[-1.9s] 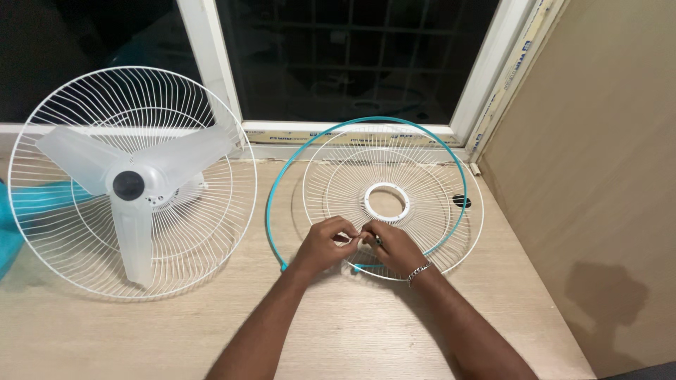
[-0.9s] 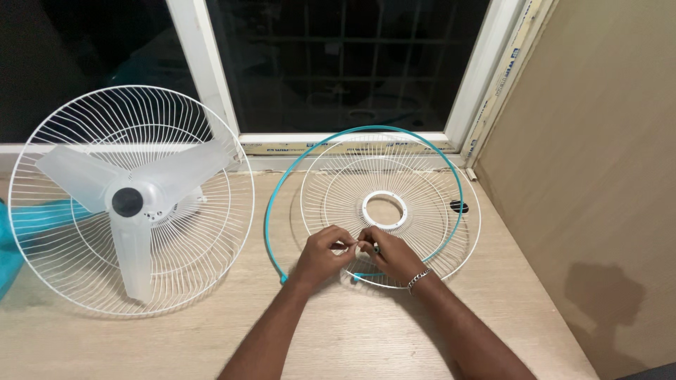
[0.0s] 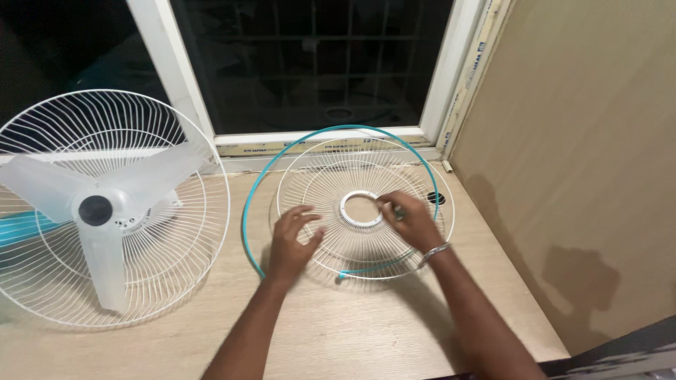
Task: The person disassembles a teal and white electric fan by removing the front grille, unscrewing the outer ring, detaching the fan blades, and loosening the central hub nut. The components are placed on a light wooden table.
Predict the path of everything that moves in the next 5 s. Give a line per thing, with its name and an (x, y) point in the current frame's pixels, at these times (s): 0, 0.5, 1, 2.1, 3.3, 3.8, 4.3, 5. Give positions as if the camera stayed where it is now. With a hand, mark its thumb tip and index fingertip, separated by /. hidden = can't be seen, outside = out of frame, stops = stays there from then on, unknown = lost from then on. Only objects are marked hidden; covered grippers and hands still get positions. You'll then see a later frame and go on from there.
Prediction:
white wire front grille: (362, 209) (358, 208) (361, 211) (353, 217) (371, 118) (395, 6) (317, 6) (98, 123)
teal plastic rim ring: (341, 198) (341, 198) (341, 202) (348, 213) (384, 152) (445, 68) (429, 49) (264, 125)
teal fan body with rear grille: (106, 213) (106, 213) (106, 213) (106, 213) (86, 221) (151, 220) (335, 199) (334, 201)
translucent three-blade propeller: (98, 208) (98, 208) (98, 208) (98, 208) (98, 208) (179, 212) (366, 195) (366, 195)
black hub nut: (95, 210) (95, 210) (95, 210) (95, 210) (95, 210) (177, 215) (368, 196) (366, 198)
green-handled screwdriver: (399, 212) (477, 224) (474, 229) (456, 218) (499, 159) (586, 52) (464, 94) (315, 146)
small dark screw: (377, 201) hidden hidden hidden (460, 233) (460, 233) (460, 233) hidden
left hand: (325, 233)/(318, 220) (294, 221)/(280, 216) (285, 228)/(280, 215) (275, 230)/(259, 222) (22, 298)/(9, 292) (109, 276)/(101, 263) (280, 261)/(273, 240) (24, 278)/(11, 238)
right hand: (378, 208)/(378, 201) (470, 228)/(475, 228) (464, 223)/(466, 225) (444, 215)/(443, 214) (483, 158)/(472, 153) (564, 38)/(553, 52) outside (285, 145)/(293, 137)

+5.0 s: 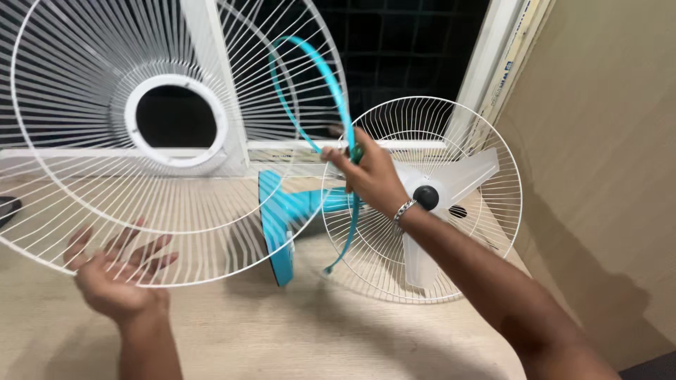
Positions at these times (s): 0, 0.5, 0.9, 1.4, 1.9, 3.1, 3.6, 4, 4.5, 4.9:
white wire front grille: (175, 120) (91, 225) (115, 251) (120, 255) stops
teal plastic rim ring: (317, 132) (330, 142) (317, 145) (291, 111) (307, 134) (314, 158) (82, 221) (81, 227) (124, 239) (124, 239)
green-handled screwdriver: (357, 154) (392, 155) (429, 156) (484, 158) (449, 174) (380, 214) (371, 237) (385, 225) (515, 194) (514, 221)
left hand: (93, 253)/(83, 217) (29, 322)/outside (52, 327)/outside (212, 219)/(124, 188) (196, 201)/(157, 186) (257, 251)/(273, 225) (92, 209)/(105, 216) (90, 228)/(130, 251) (234, 223)/(214, 202) (285, 233)/(264, 196)
right hand: (332, 152)/(337, 146) (373, 139)/(373, 137) (405, 134)/(396, 118) (476, 128)/(451, 108) (441, 149)/(419, 142) (364, 199)/(350, 200) (348, 218)/(339, 231) (371, 207)/(359, 216) (498, 184)/(505, 175) (504, 218)/(511, 206)

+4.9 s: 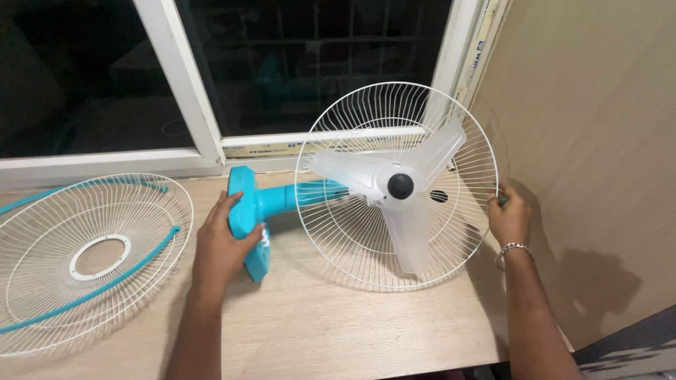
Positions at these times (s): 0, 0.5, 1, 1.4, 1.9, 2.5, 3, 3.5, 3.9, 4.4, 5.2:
teal fan body with rear grille: (365, 190) (342, 189) (340, 191) stops
translucent three-blade propeller: (399, 185) (375, 184) (373, 189) stops
black hub nut: (400, 186) (375, 186) (374, 190) (374, 190) (374, 190) (374, 190) (375, 195) (373, 193) (373, 190) (373, 190) (380, 191)
green-handled screwdriver: (502, 199) (491, 205) (475, 227) (471, 233) (473, 236) (476, 241) stops
left hand: (265, 226)/(240, 190) (225, 216)/(210, 193) (275, 212)/(258, 196) (283, 217)/(280, 210) (278, 223)/(268, 209) (360, 201)/(361, 186) (378, 209)/(377, 189) (382, 213)/(370, 175) (376, 209)/(367, 165) (377, 212)/(365, 168) (378, 205)/(385, 188)
right hand: (492, 197)/(499, 184) (478, 188)/(477, 187) (466, 232)/(464, 217) (468, 240)/(467, 225) (458, 197)/(471, 184) (402, 181)/(424, 167) (401, 172)/(412, 155) (406, 198)/(415, 183) (407, 190)/(427, 168) (398, 205)/(412, 195) (402, 212)/(404, 212)

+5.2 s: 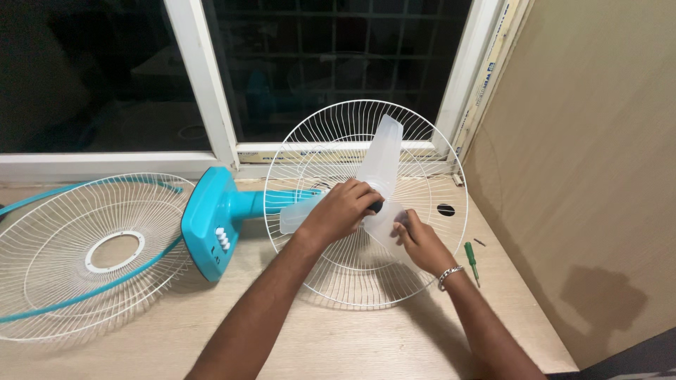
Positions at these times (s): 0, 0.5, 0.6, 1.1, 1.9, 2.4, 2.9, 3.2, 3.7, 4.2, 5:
left hand: (372, 218)/(380, 200) (379, 217)/(379, 200) (377, 217)/(373, 192) (381, 210)/(359, 193) (382, 198)/(352, 201) (387, 202)/(354, 200) (383, 208)/(351, 200) (379, 211)/(353, 201) (360, 205)/(369, 194) (356, 219)/(344, 170) (344, 222)/(333, 200)
right hand: (396, 226)/(400, 225) (375, 242)/(376, 243) (375, 243)/(380, 258) (401, 184)/(399, 168) (406, 225)/(416, 218) (397, 231)/(411, 232) (407, 201)/(418, 196) (398, 177)/(404, 173) (375, 181)/(358, 167) (368, 224)/(367, 196) (366, 236)/(379, 202)

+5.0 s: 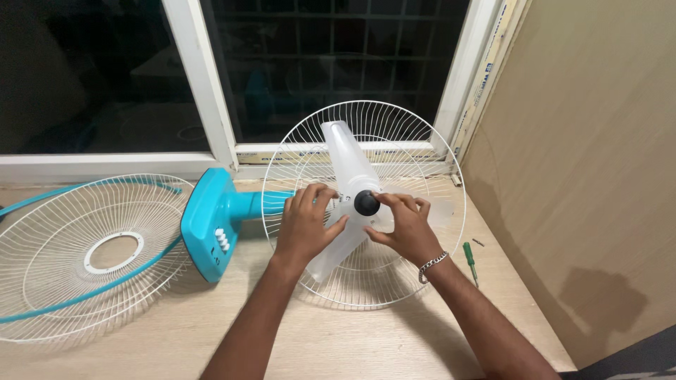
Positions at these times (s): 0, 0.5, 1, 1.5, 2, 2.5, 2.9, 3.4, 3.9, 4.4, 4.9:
black hub nut: (367, 203) (367, 203) (367, 205) (367, 205) (369, 202) (414, 187) (411, 206) (406, 203) (408, 202) (414, 204) (432, 196)
left hand: (345, 220)/(335, 198) (349, 221)/(341, 184) (346, 222)/(335, 202) (358, 223)/(350, 205) (354, 223)/(334, 185) (363, 208)/(344, 187) (370, 204)/(355, 195) (368, 197)/(355, 186) (367, 197)/(352, 187) (369, 198)/(352, 190) (368, 204)/(362, 202)
right hand: (368, 234)/(381, 201) (366, 227)/(383, 194) (365, 220)/(368, 194) (364, 224)/(385, 210) (364, 214)/(377, 194) (408, 192)/(411, 178) (387, 214)/(395, 194) (383, 205)/(393, 195) (385, 206)/(395, 196) (389, 208)/(400, 198) (405, 193)/(417, 192)

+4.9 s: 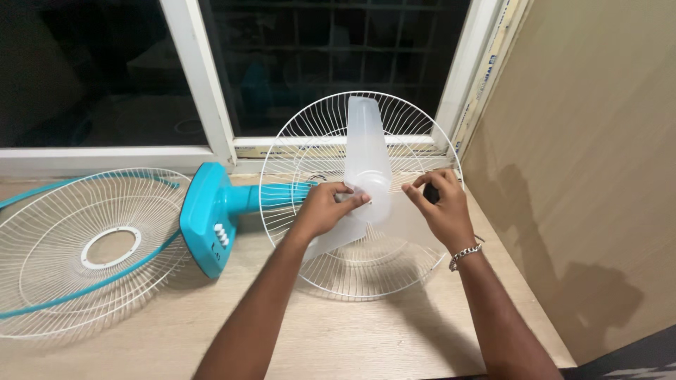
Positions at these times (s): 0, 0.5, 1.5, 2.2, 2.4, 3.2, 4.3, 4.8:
teal fan body with rear grille: (330, 196) (330, 196) (330, 196) (330, 196) (330, 196) (330, 196) (317, 195) (314, 194)
translucent three-blade propeller: (369, 194) (326, 169) (66, 227) (89, 253) (89, 250) (107, 236) stops
black hub nut: (431, 193) (393, 218) (261, 246) (243, 235) (247, 229) (381, 197) (457, 205) hidden
left hand: (366, 201)/(360, 199) (314, 177)/(314, 170) (28, 239)/(55, 218) (59, 250)/(73, 240) (61, 247)/(70, 236) (322, 182)/(313, 161) (358, 204)/(357, 198) (357, 204)/(356, 198)
right hand: (404, 189)/(415, 188) (370, 215)/(381, 214) (239, 256)/(248, 245) (243, 253)/(237, 221) (248, 244)/(242, 222) (379, 210)/(379, 190) (456, 215)/(458, 199) (440, 206)/(435, 204)

